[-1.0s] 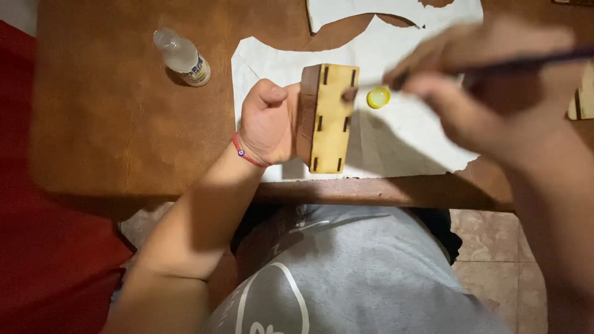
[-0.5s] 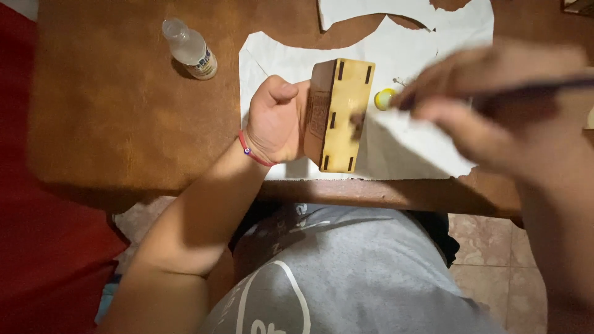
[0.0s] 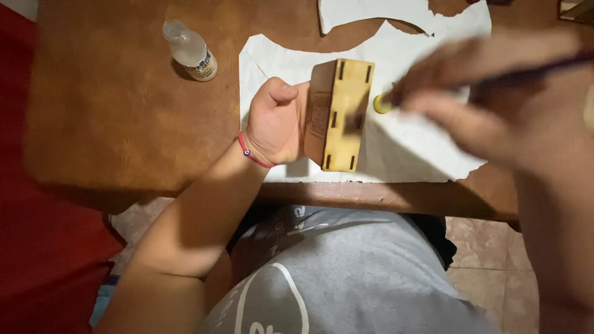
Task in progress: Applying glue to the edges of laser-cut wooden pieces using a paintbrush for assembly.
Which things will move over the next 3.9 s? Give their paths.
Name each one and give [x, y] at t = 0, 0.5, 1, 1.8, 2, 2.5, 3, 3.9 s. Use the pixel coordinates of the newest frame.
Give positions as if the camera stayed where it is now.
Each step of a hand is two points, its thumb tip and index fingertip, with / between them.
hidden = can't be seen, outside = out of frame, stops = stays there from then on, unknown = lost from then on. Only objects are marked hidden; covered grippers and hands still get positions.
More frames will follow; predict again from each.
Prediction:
laser-cut wooden holder with QR code: [338, 115] [340, 115] [341, 118] [339, 130] [338, 112] [346, 112] [351, 117] [334, 71]
blue-handled paintbrush: [483, 86] [479, 93] [473, 123] [505, 25] [512, 100] [513, 115] [502, 74] [575, 49]
left hand: [295, 93]/[356, 87] [297, 93]/[362, 86] [299, 94]/[357, 92] [299, 100]/[351, 105] [302, 106]/[347, 89] [332, 140]/[353, 113] [333, 144]/[358, 117] [306, 97]/[338, 48]
right hand: [398, 106]/[418, 99] [396, 105]/[406, 101] [386, 136]/[389, 130] outside/[491, 13] [572, 96]/[558, 94] [560, 110]/[539, 101] [539, 66]/[526, 57] outside/[574, 49]

